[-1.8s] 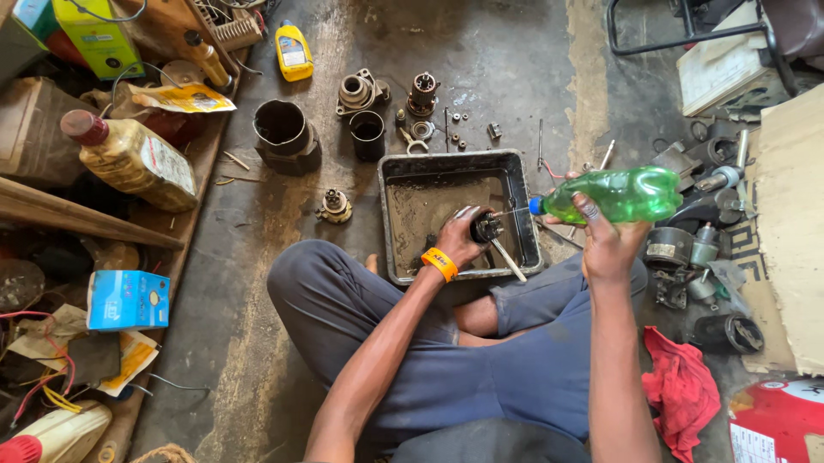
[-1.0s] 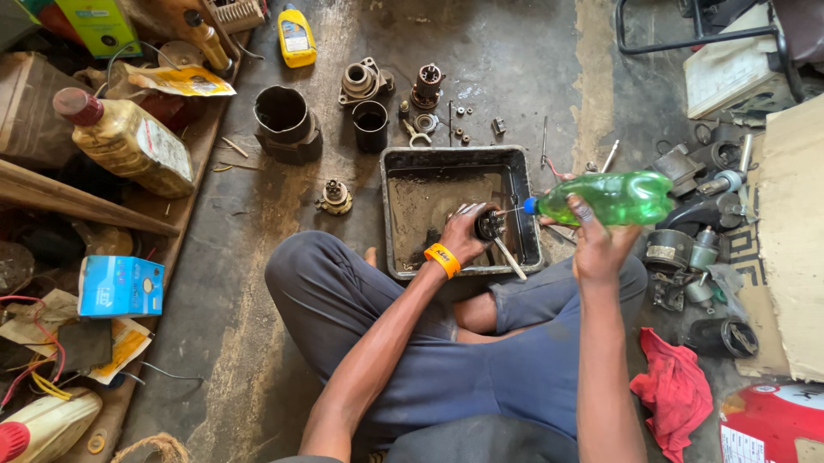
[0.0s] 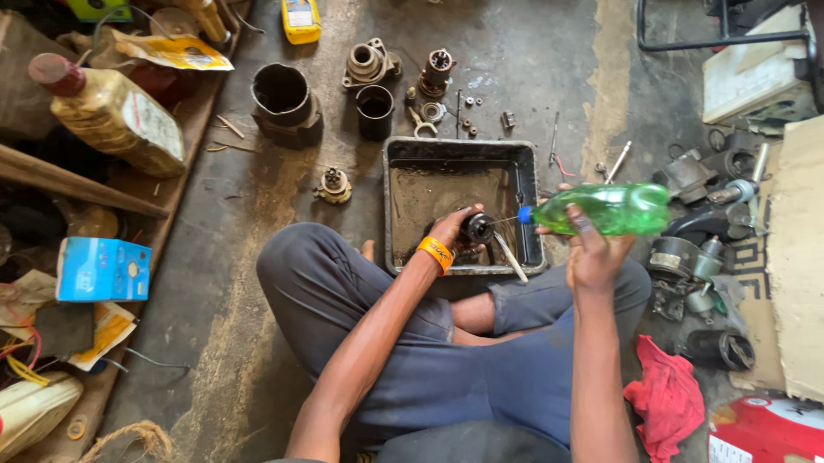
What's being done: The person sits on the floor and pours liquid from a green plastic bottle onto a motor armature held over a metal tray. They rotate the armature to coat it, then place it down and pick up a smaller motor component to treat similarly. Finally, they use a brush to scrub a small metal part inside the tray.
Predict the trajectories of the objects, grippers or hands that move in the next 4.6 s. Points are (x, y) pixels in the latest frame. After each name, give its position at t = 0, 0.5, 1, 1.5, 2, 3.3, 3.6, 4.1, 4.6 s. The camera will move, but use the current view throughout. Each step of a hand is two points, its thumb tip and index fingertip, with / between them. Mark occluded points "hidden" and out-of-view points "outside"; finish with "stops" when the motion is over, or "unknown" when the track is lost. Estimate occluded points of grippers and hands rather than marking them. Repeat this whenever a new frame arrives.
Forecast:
green plastic bottle with blue cap: (599, 211) (579, 210) (565, 209) (577, 213) (576, 222) (535, 206) stops
black cylindrical motor solenoid: (478, 228) (480, 229) (483, 226) (479, 226) (462, 206) (469, 208) (461, 201) stops
left hand: (476, 206)/(479, 217) (477, 206)/(481, 220) (483, 204)/(483, 219) (470, 205)/(480, 210) (449, 191)/(467, 213) (455, 187)/(476, 202) (459, 183)/(462, 194) (456, 183)/(451, 194) (454, 182)/(454, 203)
right hand: (573, 211)/(586, 190) (551, 210)/(561, 192) (538, 211)/(546, 193) (561, 209)/(565, 194) (577, 216)/(575, 206) (512, 206)/(541, 185) stops

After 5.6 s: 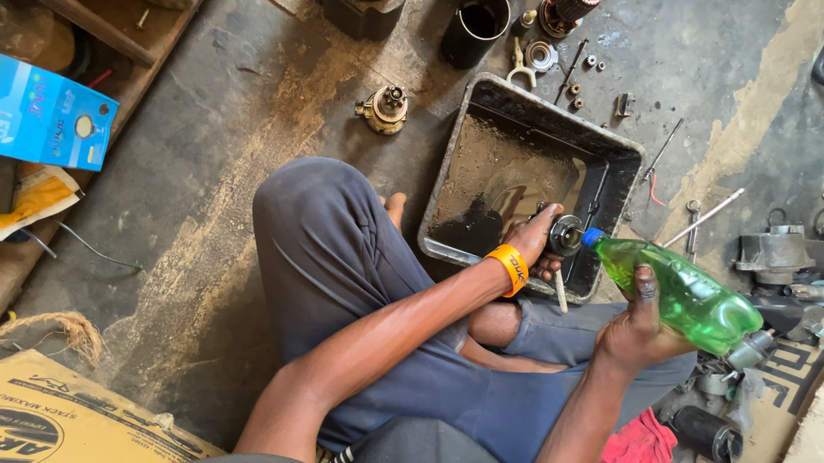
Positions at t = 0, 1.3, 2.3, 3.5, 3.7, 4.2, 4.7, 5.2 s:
green plastic bottle with blue cap: (676, 292) (675, 296) (717, 291) (716, 310) (719, 314) (691, 299) (681, 298) (683, 293)
black cylindrical motor solenoid: (563, 234) (560, 223) (542, 206) (537, 213) (504, 231) (506, 221) (517, 197) (444, 29)
left hand: (555, 205)/(567, 218) (576, 206)/(550, 197) (558, 236)/(544, 188) (563, 220)/(532, 203) (515, 239)/(490, 205) (523, 229)/(489, 203) (535, 209)/(501, 171) (449, 42)/outside
right hand: (646, 271)/(696, 273) (646, 275)/(704, 281) (660, 268)/(698, 260) (657, 269)/(650, 254) (658, 270)/(652, 256) (640, 264)/(634, 249) stops

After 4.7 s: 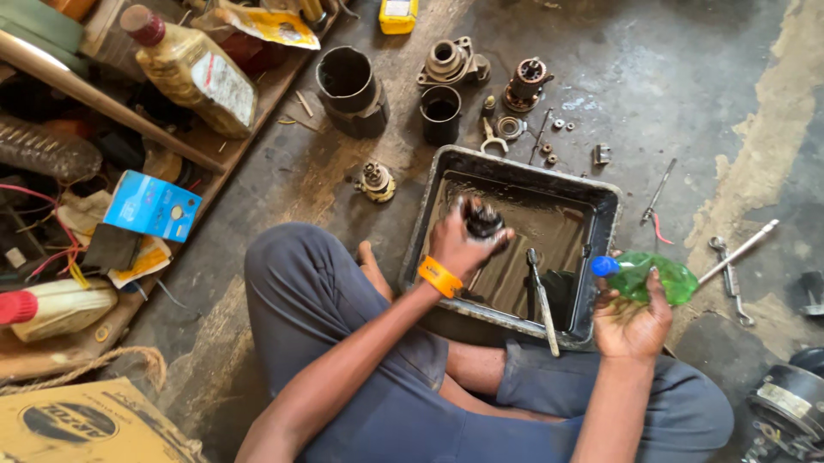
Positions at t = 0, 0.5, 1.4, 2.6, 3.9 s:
green plastic bottle with blue cap: (648, 278) (648, 277) (787, 346) (755, 387) (774, 385)
black cylindrical motor solenoid: (483, 223) (413, 131) hidden (421, 165) (421, 165)
dark rectangular tray: (510, 246) (510, 246) (510, 246) (512, 259) (516, 263)
left hand: (510, 231)/(478, 210) (432, 137)/(394, 109) (428, 160)/(411, 125) (496, 183)/(481, 175) (540, 246)/(535, 239)
right hand: (658, 273)/(644, 256) (658, 274)/(647, 260) (803, 351)/(742, 315) (739, 367)/(774, 383) (563, 250)/(566, 243)

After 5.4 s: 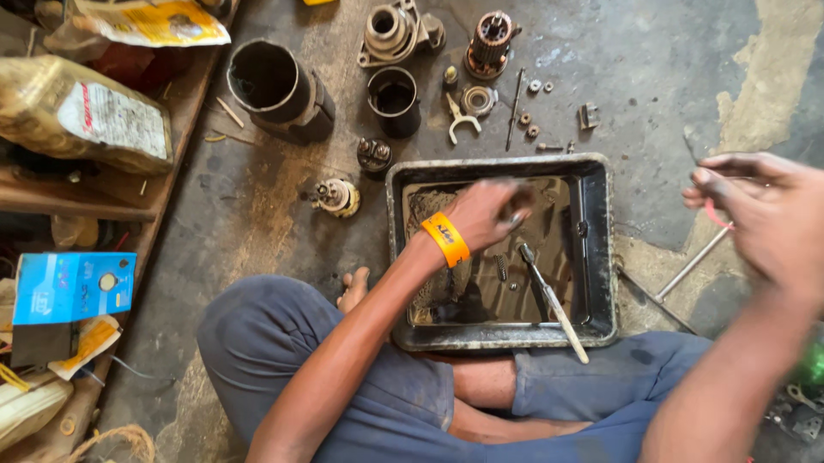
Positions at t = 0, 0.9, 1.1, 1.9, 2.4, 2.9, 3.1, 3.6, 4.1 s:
long bolt with red wire: (699, 165) (492, 231) (497, 234) (495, 231) (418, 227) (409, 228) (420, 234) (454, 255) (479, 248)
long plain bolt: (514, 109) (514, 109) (514, 109) (514, 109) (514, 109) (534, 76) (549, 199) (494, 273) (502, 244)
small metal bracket: (588, 117) (588, 117) (588, 117) (536, 222) (526, 225) stops
left hand: (530, 212)/(530, 195) (463, 237)/(477, 226) (469, 233)/(477, 224) (474, 224)/(479, 219) (484, 225)/(488, 220) (479, 221)/(482, 215) (490, 210)/(482, 208) (482, 275)/(495, 248) (474, 236)/(474, 221)
right hand: (705, 175)/(707, 168) (553, 207)/(544, 194) (605, 144)/(614, 134) (543, 232)/(544, 213) (507, 103)/(528, 101) (541, 74)/(541, 74) (548, 209)/(544, 210) (506, 280)/(492, 275) (539, 256)/(538, 246)

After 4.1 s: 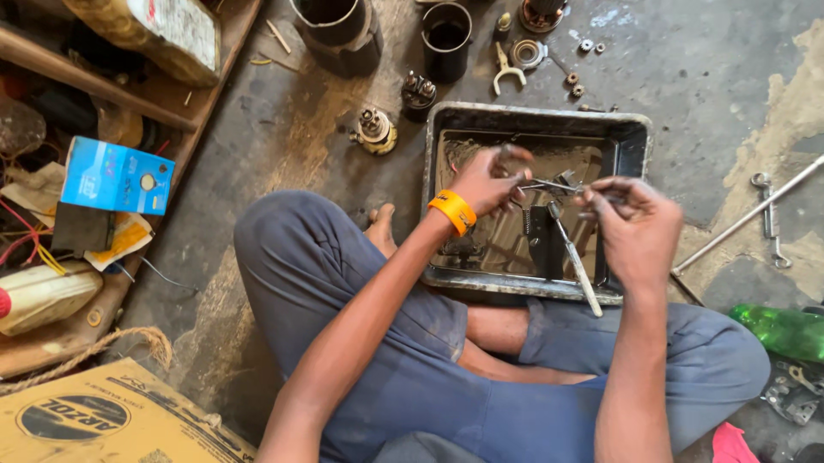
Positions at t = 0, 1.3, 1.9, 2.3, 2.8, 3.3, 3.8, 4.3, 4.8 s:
white-handled toothbrush: (574, 257) (574, 257) (593, 263) (555, 257) (563, 254) (552, 254) (567, 232) (568, 222) (572, 224)
long plain bolt: (554, 185) (539, 198) (550, 201) (551, 196) (549, 208) (546, 195) stops
left hand: (525, 177)/(526, 165) (513, 191)/(508, 190) (504, 199)/(506, 199) (508, 193)/(513, 189) (501, 204)/(505, 204) (501, 195)/(503, 193) (503, 196)/(502, 194) (515, 201)/(510, 195) (518, 207)/(509, 201)
right hand: (593, 194)/(594, 185) (599, 225)/(603, 217) (587, 259)/(590, 245) (557, 267)/(571, 256) (570, 272)/(575, 244) (563, 264)/(564, 250) (575, 247)/(574, 233) (568, 242)/(563, 229) (579, 241)/(573, 232)

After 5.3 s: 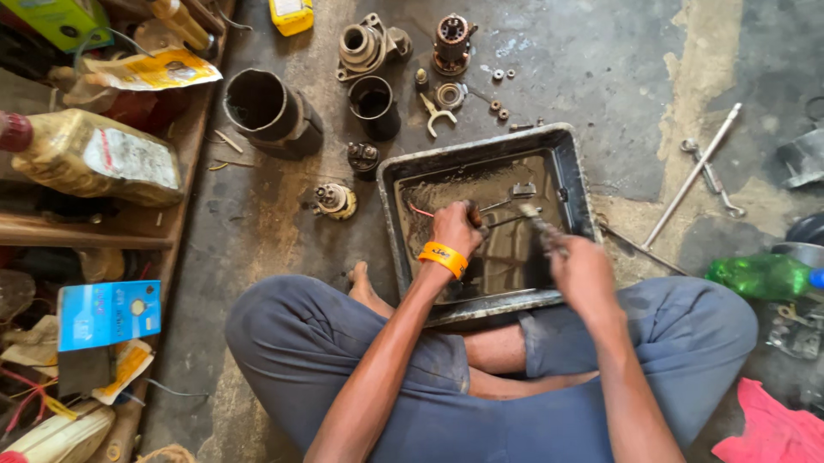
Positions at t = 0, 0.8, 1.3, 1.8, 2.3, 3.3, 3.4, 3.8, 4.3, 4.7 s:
white-handled toothbrush: (548, 233) (544, 237) (544, 239) (542, 246) (547, 225) (515, 241) (527, 235) (516, 241) (523, 240) (544, 227)
right hand: (552, 253)/(548, 246) (550, 256)/(545, 245) (555, 256)/(546, 249) (553, 266)/(548, 254) (551, 241)/(553, 223) (531, 255)/(524, 246) (537, 256)/(529, 247) (532, 254)/(524, 242) (537, 251)/(530, 237) (545, 244)/(543, 236)

